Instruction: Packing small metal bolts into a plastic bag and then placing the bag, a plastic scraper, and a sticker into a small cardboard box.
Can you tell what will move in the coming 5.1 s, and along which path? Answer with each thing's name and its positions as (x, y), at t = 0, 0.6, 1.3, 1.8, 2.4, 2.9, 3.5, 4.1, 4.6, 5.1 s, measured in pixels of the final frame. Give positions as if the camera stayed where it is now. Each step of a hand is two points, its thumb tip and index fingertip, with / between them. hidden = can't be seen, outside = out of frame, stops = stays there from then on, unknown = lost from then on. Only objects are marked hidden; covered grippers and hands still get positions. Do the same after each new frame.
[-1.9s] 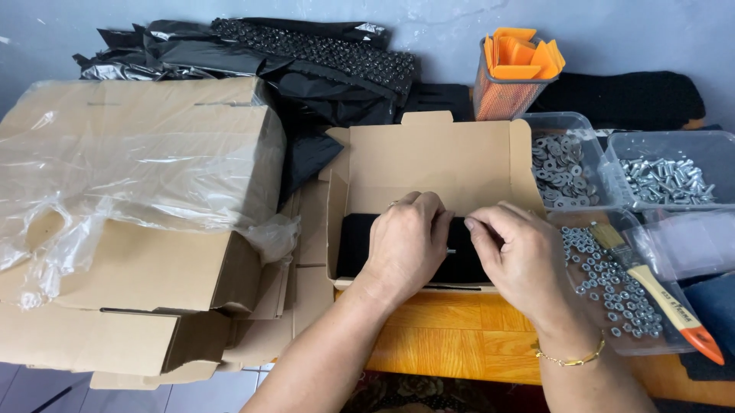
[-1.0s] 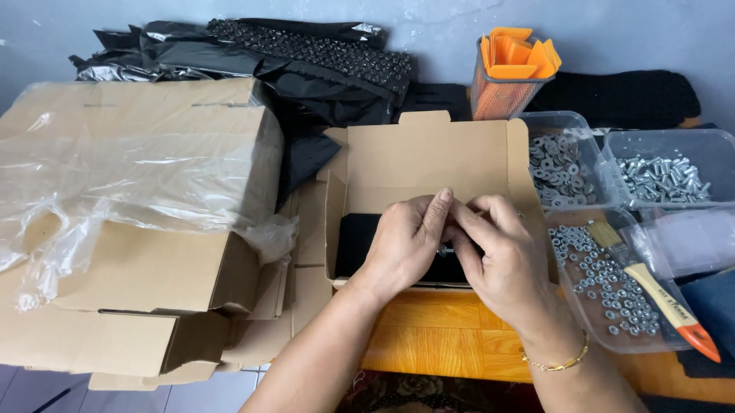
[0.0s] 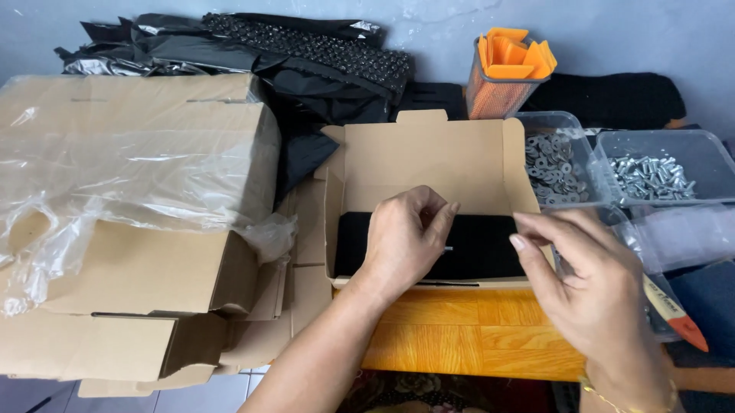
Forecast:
small clear zip bag: hidden hidden hidden hidden (652, 235) (659, 236) (602, 225) (483, 222) (457, 192) (434, 205)
left hand: (454, 206)/(442, 222) (452, 215)/(445, 223) (457, 221)/(447, 226) (459, 220)/(450, 228) (459, 223)/(450, 230) (462, 225)/(453, 232) (471, 217)/(465, 220) (472, 215)/(466, 223) (442, 201)/(439, 204) (433, 193)/(432, 200)
right hand: (520, 236)/(519, 215) (655, 226)/(688, 208) (706, 225)/(711, 220) (701, 224)/(711, 201) (667, 240)/(671, 239) (676, 237)/(691, 240) (633, 229)/(625, 221) (516, 213)/(515, 208) (466, 186)/(471, 180) (442, 217)/(443, 203)

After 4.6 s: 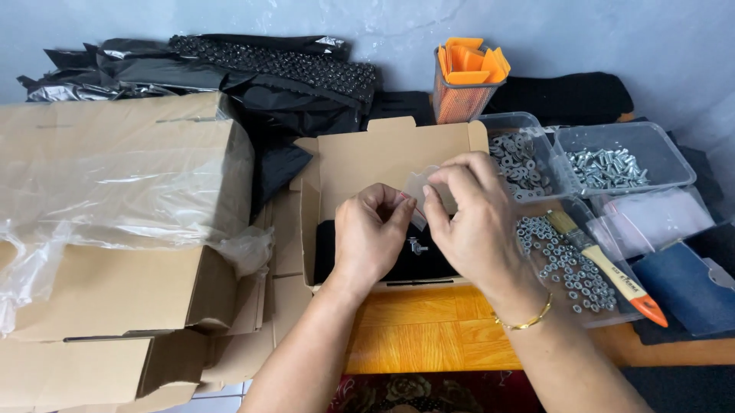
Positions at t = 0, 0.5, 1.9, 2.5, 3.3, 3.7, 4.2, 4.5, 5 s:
small clear zip bag: (423, 193) (402, 207) (419, 191) (412, 201) (429, 205) (406, 198) (437, 206) (431, 210) (427, 209)
left hand: (410, 203)/(407, 206) (401, 196)/(400, 202) (406, 192)/(415, 210) (415, 195)/(413, 209) (427, 210)/(419, 213) (421, 211)/(415, 210) (432, 239)/(436, 179) (432, 235)/(422, 186) (420, 224)/(416, 201)
right hand: (430, 187)/(433, 181) (409, 218)/(408, 204) (419, 203)/(421, 208) (425, 205)/(424, 214) (449, 198)/(445, 201) (422, 206)/(418, 206) (435, 206)/(429, 209) (439, 206)/(450, 201) (415, 225)/(402, 219)

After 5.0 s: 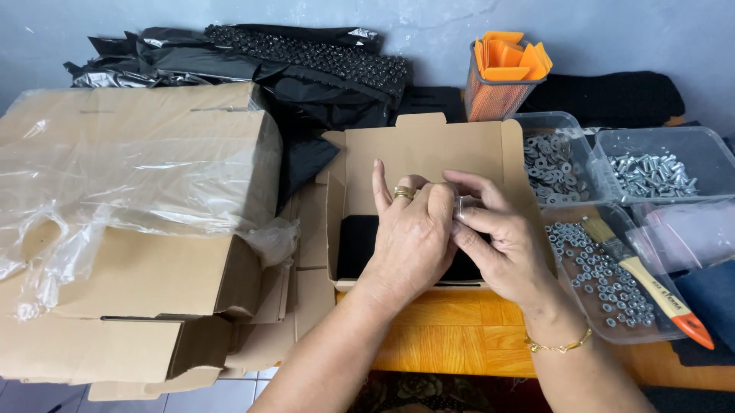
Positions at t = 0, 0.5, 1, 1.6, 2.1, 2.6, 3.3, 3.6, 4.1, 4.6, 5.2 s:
small clear zip bag: (459, 210) (463, 209) (446, 208) (433, 204) (433, 204) (442, 216) (448, 221) (448, 215) (448, 216) (448, 216) (451, 210)
small metal bolt with washer: (439, 245) (439, 245) (439, 245) (439, 245) (443, 238) (469, 210) (456, 214) hidden hidden hidden hidden
left hand: (449, 225)/(448, 201) (456, 237)/(452, 210) (449, 223)/(434, 204) (427, 215)/(414, 201) (430, 223)/(414, 203) (436, 228)/(426, 208) (447, 235)/(436, 217) (451, 230)/(442, 216) (456, 235)/(444, 213) (450, 239)/(446, 212) (460, 236)/(444, 204)
right hand: (447, 226)/(434, 219) (442, 231)/(451, 239) (463, 220)/(455, 207) (450, 244)/(445, 230) (444, 234)/(443, 227) (480, 208)/(464, 191) (454, 220)/(455, 199) (449, 219)/(451, 213) (448, 215)/(445, 210) (439, 227)/(436, 221) (461, 211)/(455, 223)

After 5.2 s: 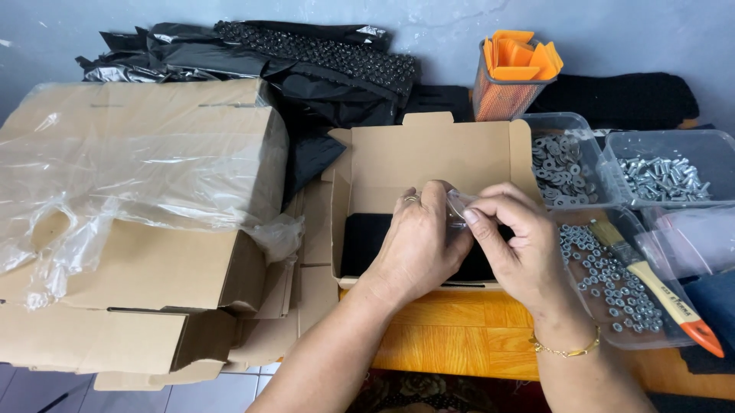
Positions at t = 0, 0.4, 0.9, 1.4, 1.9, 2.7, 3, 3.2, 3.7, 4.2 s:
small clear zip bag: (458, 208) (451, 189) (443, 183) (448, 188) (457, 194) (472, 211) (468, 216) (469, 217) (467, 220) hidden
small metal bolt with washer: (458, 253) (458, 253) (475, 234) (494, 214) (514, 191) (484, 201) (474, 205) (475, 207) hidden hidden
left hand: (467, 235)/(452, 202) (457, 212)/(433, 197) (448, 202)/(426, 198) (453, 210)/(429, 197) (447, 216)/(439, 187) (463, 236)/(457, 209) (463, 236)/(458, 213) (463, 237)/(458, 215) (465, 237)/(459, 217) (464, 227)/(457, 216)
right hand: (468, 209)/(462, 221) (460, 213)/(455, 216) (448, 261)/(445, 247) (449, 254)/(447, 248) (505, 196)/(511, 184) (480, 199)/(482, 194) (475, 206)/(479, 205) (474, 208)/(473, 201) (473, 208)/(472, 207) (461, 216)/(457, 201)

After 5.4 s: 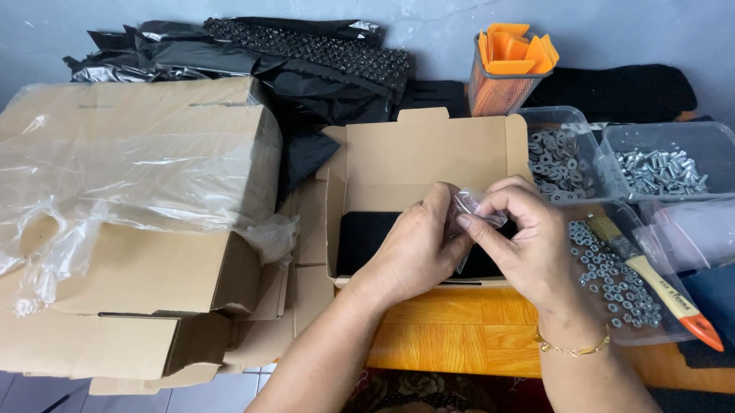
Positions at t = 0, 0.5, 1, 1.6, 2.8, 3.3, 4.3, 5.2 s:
left hand: (469, 234)/(460, 209) (472, 243)/(463, 222) (474, 239)/(464, 229) (478, 257)/(470, 229) (469, 237)/(456, 228) (484, 244)/(461, 198) (476, 238)/(460, 211) (468, 222)/(457, 206)
right hand: (462, 217)/(480, 217) (481, 202)/(491, 204) (475, 196)/(476, 204) (497, 188)/(493, 194) (473, 202)/(475, 220) (458, 220)/(474, 236) (475, 203)/(475, 211) (464, 205)/(474, 200)

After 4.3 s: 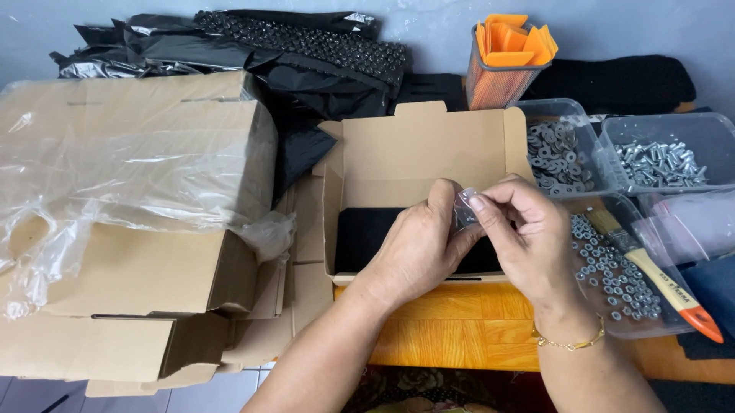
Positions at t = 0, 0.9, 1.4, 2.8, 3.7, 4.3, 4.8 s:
small clear zip bag: (465, 211) (464, 206) (468, 206) (482, 228) (477, 228) (484, 229) (471, 216)
left hand: (475, 234)/(458, 206) (466, 218)/(455, 202) (473, 230)/(456, 197) (474, 215)/(479, 214) (471, 210)/(478, 208) (472, 217)/(466, 218) (488, 247)/(466, 178)
right hand: (473, 198)/(473, 206) (461, 201)/(472, 195) (476, 194)/(478, 197) (481, 198)/(479, 208) (478, 197)/(478, 203) (482, 194)/(486, 197) (469, 198)/(482, 188)

